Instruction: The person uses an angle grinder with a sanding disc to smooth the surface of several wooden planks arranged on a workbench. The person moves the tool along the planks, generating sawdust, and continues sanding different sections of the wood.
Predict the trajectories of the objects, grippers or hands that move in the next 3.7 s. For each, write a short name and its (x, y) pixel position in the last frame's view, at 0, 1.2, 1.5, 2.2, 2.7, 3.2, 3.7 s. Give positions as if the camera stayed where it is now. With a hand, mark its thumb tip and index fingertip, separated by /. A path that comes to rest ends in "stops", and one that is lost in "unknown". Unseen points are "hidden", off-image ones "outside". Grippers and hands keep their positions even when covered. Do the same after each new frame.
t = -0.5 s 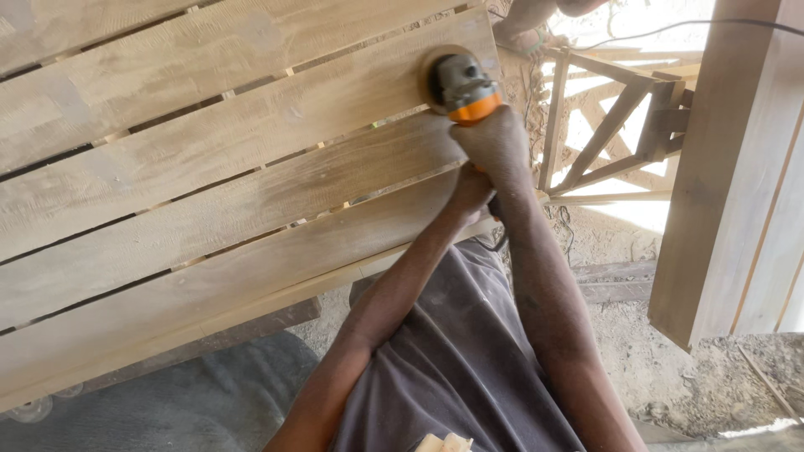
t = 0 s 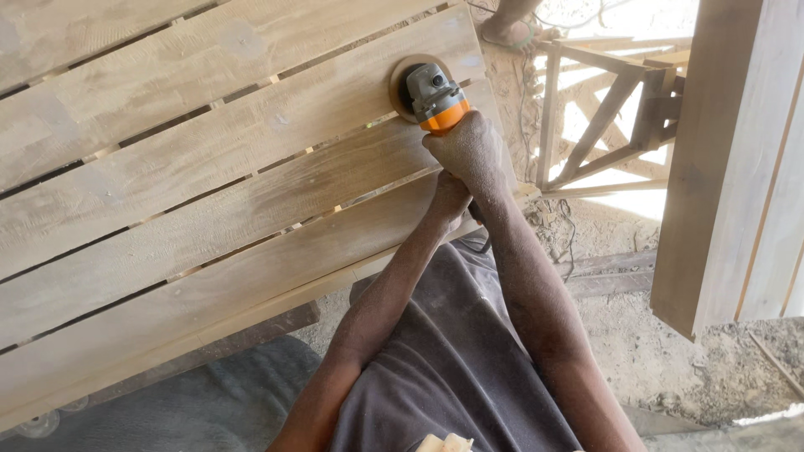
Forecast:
orange and gray angle grinder: (442, 113) (398, 129) (476, 104) (287, 160) (254, 167) (339, 121) (154, 190)
left hand: (488, 172)/(485, 167) (451, 182)/(450, 178) (521, 167)/(511, 159) (354, 208)/(355, 194) (332, 198)/(340, 197) (402, 173)/(404, 166) (227, 223)/(242, 214)
right hand: (436, 140)/(454, 133) (379, 160)/(405, 151) (457, 129)/(473, 119) (269, 194)/(289, 180) (247, 209)/(260, 190) (319, 154)/(336, 137) (169, 222)/(182, 204)

